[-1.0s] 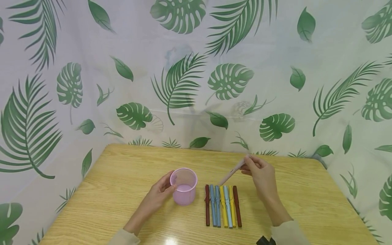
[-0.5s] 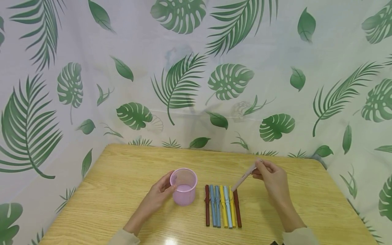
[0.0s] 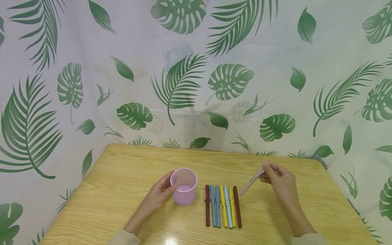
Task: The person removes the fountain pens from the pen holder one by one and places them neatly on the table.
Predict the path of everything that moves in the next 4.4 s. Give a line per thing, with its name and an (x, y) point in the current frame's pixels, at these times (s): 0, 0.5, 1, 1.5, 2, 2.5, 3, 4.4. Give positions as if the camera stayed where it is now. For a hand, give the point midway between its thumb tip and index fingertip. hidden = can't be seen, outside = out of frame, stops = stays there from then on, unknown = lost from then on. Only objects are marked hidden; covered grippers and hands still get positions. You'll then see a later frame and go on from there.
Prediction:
pale pinkish-gray fountain pen: (253, 180) (259, 185) (261, 189) (258, 193) (255, 198) (251, 204) (250, 207) (244, 208)
right hand: (264, 160) (269, 163) (270, 167) (267, 170) (262, 174) (258, 178) (254, 181) (247, 183)

